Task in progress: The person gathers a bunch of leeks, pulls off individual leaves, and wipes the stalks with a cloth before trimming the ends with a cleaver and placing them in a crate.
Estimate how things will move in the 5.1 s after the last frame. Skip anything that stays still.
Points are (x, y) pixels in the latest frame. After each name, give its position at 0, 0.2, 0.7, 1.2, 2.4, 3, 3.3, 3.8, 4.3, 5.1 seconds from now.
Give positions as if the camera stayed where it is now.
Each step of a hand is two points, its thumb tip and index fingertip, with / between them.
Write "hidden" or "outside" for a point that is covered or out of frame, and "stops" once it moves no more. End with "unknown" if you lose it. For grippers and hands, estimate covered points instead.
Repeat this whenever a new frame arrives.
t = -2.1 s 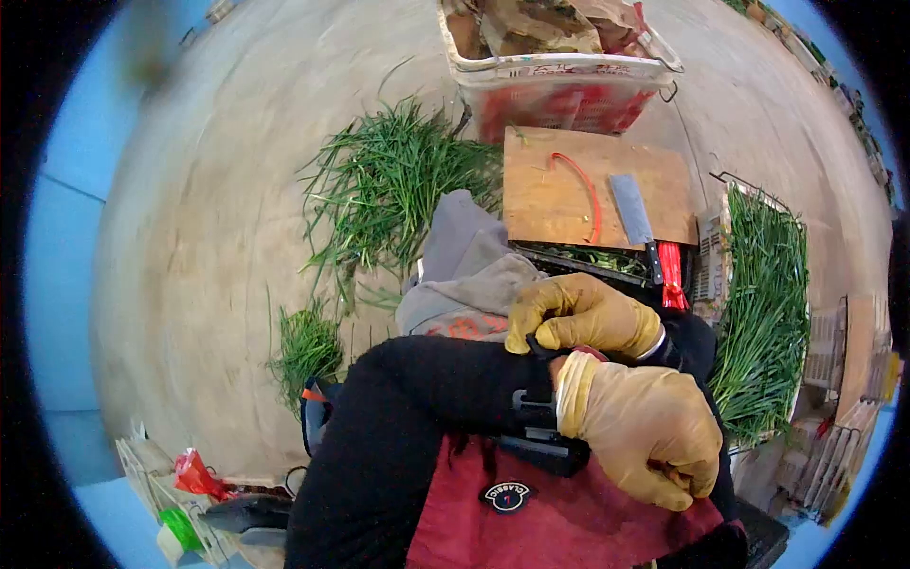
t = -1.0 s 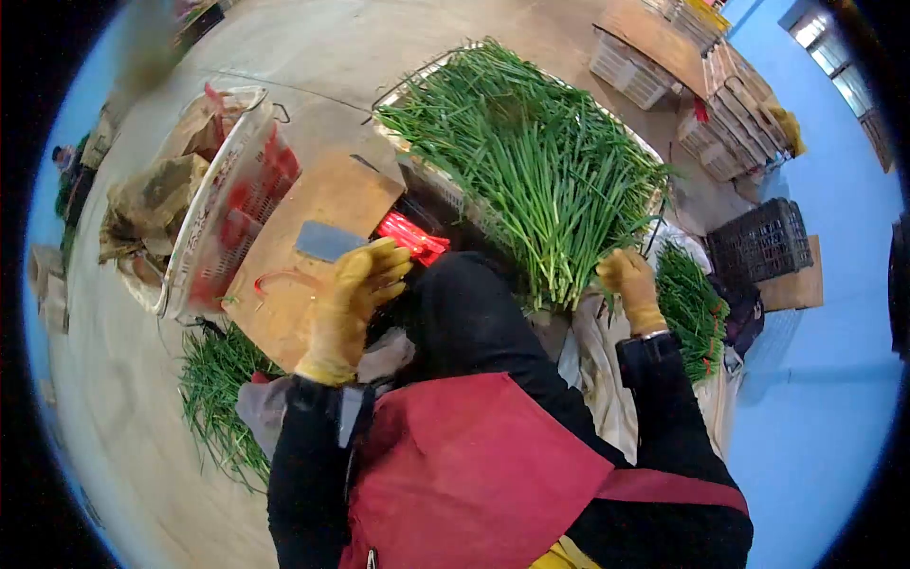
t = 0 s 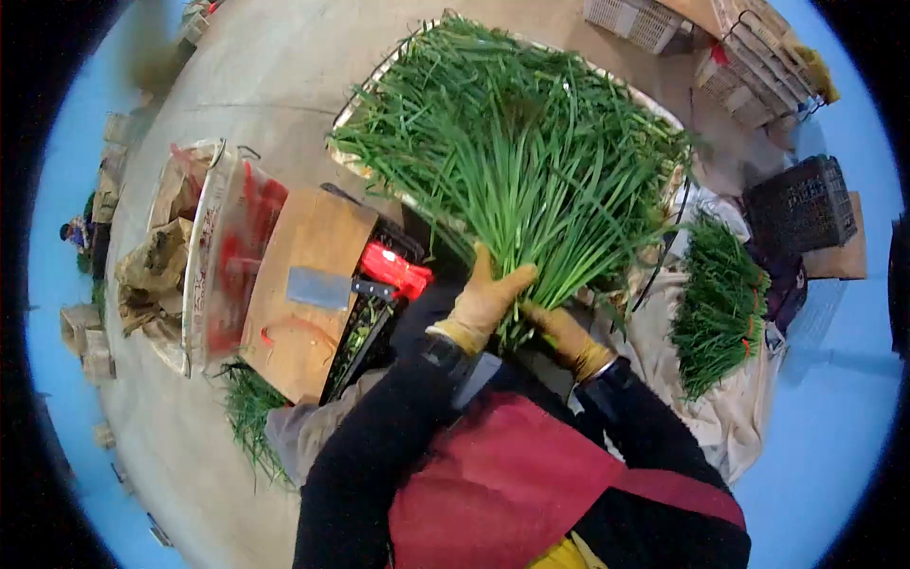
bunch of green leeks: (529, 235) (523, 250) (448, 279) (266, 337) (240, 412) (252, 425) (254, 428) (242, 428) (222, 412) (297, 387)
left hand: (527, 267)/(509, 239) (515, 270)/(497, 239) (441, 328)/(447, 277) (340, 399)/(334, 362) (319, 472)/(322, 434) (353, 463)/(348, 434) (346, 472)/(344, 444) (312, 475)/(313, 447) (304, 465)/(301, 433) (367, 445)/(334, 414)
right hand: (526, 304)/(511, 297) (525, 297)/(504, 293) (463, 339)/(450, 317) (354, 425)/(372, 399) (319, 397)/(326, 380) (211, 384)/(208, 374) (226, 382)/(229, 373) (138, 369)/(146, 357) (305, 440)/(292, 402) (268, 370)/(256, 333)

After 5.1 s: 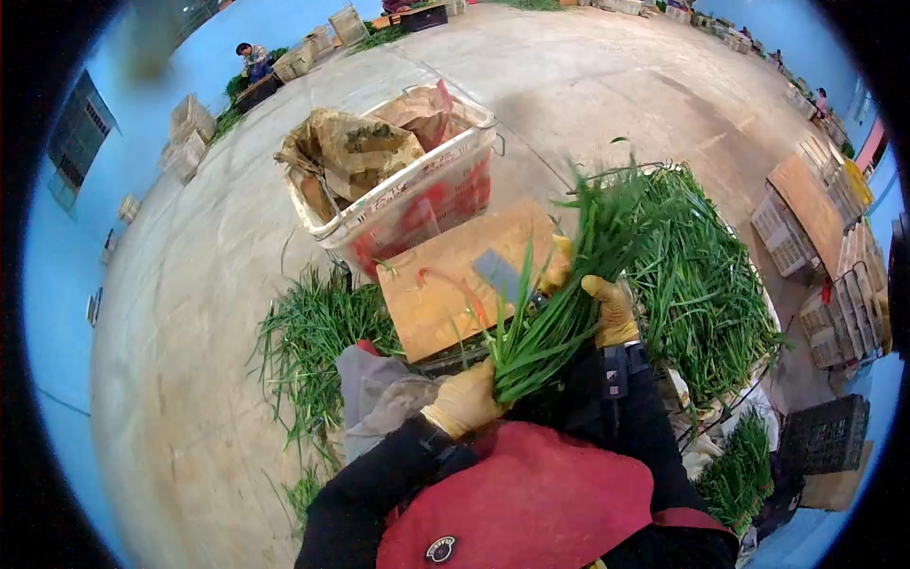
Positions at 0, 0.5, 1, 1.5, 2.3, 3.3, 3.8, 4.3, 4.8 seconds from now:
bunch of green leeks: (569, 310) (566, 309) (545, 303) (479, 250) (338, 383) (322, 357) (335, 340) (341, 334) (333, 341)
wooden cutting board: (469, 280) (469, 280) (469, 280) (469, 280) (469, 280) (469, 280) (458, 261) (475, 279) (481, 287)
cleaver with black handle: (502, 277) (502, 277) (502, 277) (502, 277) (502, 277) (505, 279) (536, 243) (563, 253) (556, 251)
left hand: (517, 401)/(499, 363) (510, 353)/(526, 315) (469, 294)/(486, 286) (440, 277)/(447, 247) (291, 380)/(290, 367) (263, 356)/(269, 351) (277, 332)/(281, 328) (285, 327)/(290, 320) (281, 335)/(286, 328)
right hand: (591, 281)/(565, 257) (580, 287)/(548, 261) (546, 274)/(526, 254) (449, 251)/(445, 217) (480, 308)/(474, 302) (529, 301)/(534, 283) (555, 262)/(563, 240) (572, 278)/(582, 262) (563, 269)/(565, 249)

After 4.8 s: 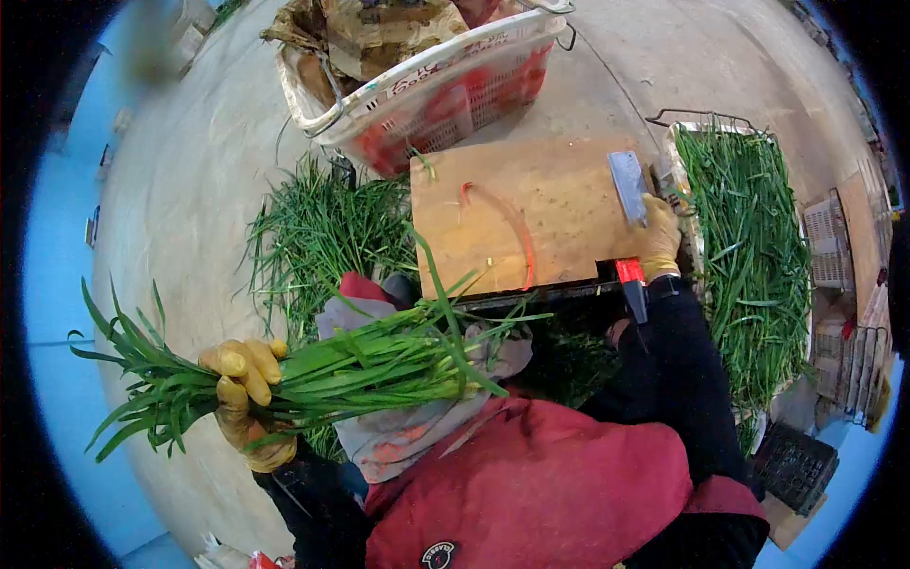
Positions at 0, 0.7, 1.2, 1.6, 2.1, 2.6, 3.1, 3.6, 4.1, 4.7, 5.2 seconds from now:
bunch of green leeks: (316, 378) (285, 422) outside outside (252, 541) outside (256, 510) (198, 481) (191, 442) (261, 426) (277, 423)
curved red tie strip: (516, 223) (541, 193) (549, 199) stops
left hand: (230, 390)/(237, 365) (197, 446)/(213, 442) outside/(414, 547) unknown
right hand: (636, 221)/(643, 197) (540, 251)/(542, 226) (587, 531)/(651, 366) (462, 403)/(432, 343) (524, 391)/(508, 370) (348, 525)/(305, 477) (481, 422)/(469, 411) (495, 526)/(417, 465) (511, 407)/(512, 386) (443, 425)/(422, 413) (462, 390)/(446, 374)

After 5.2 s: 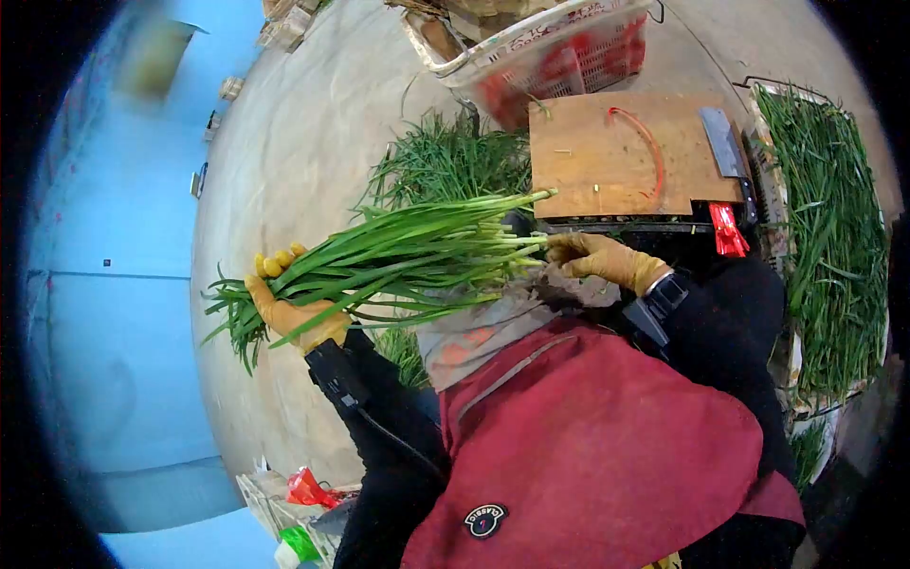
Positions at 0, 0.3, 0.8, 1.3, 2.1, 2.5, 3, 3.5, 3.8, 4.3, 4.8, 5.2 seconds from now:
bunch of green leeks: (381, 259) (391, 249) (394, 235) (401, 233) (421, 227) (426, 232) (432, 288) (446, 296) (443, 293) (451, 293) (440, 295) (416, 296)
left hand: (247, 277)/(263, 266) (243, 272)/(260, 256) (237, 263)/(253, 248) (241, 257)/(259, 240) (253, 250)/(269, 232) (270, 255)/(287, 241) (317, 320)/(329, 307) (347, 341)/(358, 325) (349, 335)/(360, 319) (353, 323)/(366, 313) (339, 315)/(350, 316) (323, 322)/(335, 329)
right hand: (558, 270)/(545, 260) (520, 254)/(512, 240) (575, 267)/(573, 248) (544, 259)/(546, 256) (561, 252)/(557, 258) (540, 279)/(523, 273) (585, 283)/(582, 275) (525, 282)/(523, 292) (509, 282)/(509, 290) (543, 301)/(540, 297) (557, 263)/(558, 259) (499, 281)/(512, 274)

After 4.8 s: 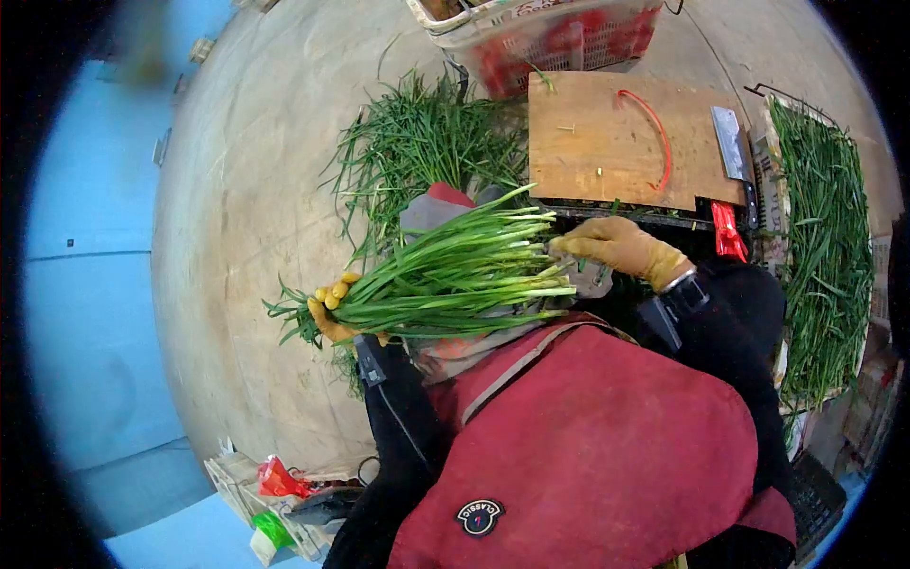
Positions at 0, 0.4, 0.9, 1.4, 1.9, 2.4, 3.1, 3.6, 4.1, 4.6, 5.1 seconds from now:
bunch of green leeks: (429, 282) (409, 288) (412, 289) (416, 291) (415, 293) (412, 294) (410, 303) (409, 317) (376, 252) (488, 340) (481, 322)
left hand: (311, 304)/(325, 307) (295, 320)/(310, 327) unknown
right hand: (570, 254)/(565, 248) (507, 272)/(517, 263) (523, 252)/(517, 248) (539, 288)/(519, 277) (573, 276)/(578, 269) (629, 274)/(633, 270) (590, 254)/(588, 254) (551, 263)/(550, 261) (601, 260)/(589, 288) (573, 238)/(537, 252) (547, 232)/(523, 229)

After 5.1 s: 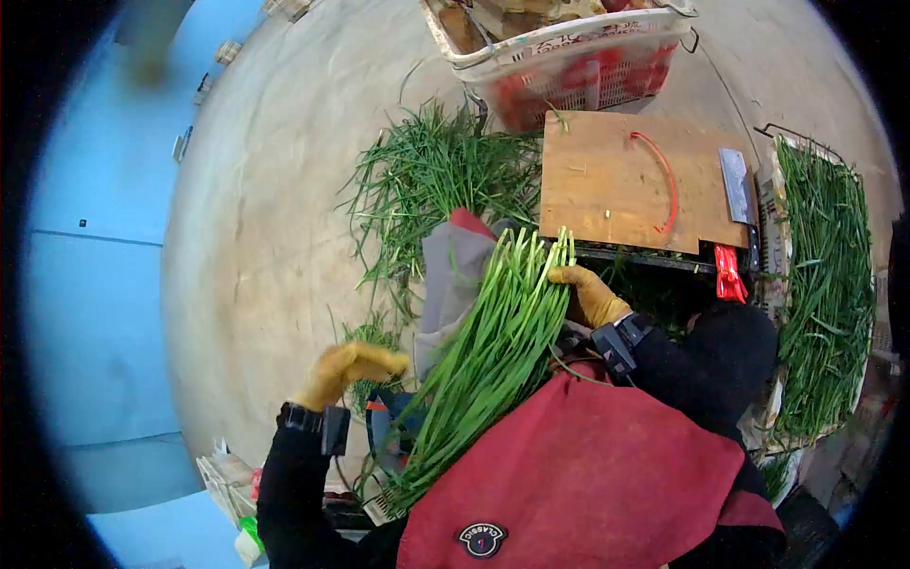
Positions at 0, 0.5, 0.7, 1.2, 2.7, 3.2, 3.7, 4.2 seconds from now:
bunch of green leeks: (483, 356) (504, 337) (526, 337) (534, 351) (537, 353) (551, 350) (549, 354) (555, 358)
left hand: (356, 354)/(396, 364) (495, 316)/(490, 290) (519, 333)/(528, 300) (532, 362)/(556, 329) (529, 357)/(554, 340) (554, 375)/(567, 344) (556, 368)/(564, 341) (555, 366)/(556, 338)
right hand: (552, 274)/(529, 270) (567, 259)/(513, 237) (591, 283)/(535, 243) (578, 298)/(572, 273) (621, 260)/(610, 235) (631, 236)/(633, 235) (581, 270)/(574, 253) (633, 246)/(632, 233)

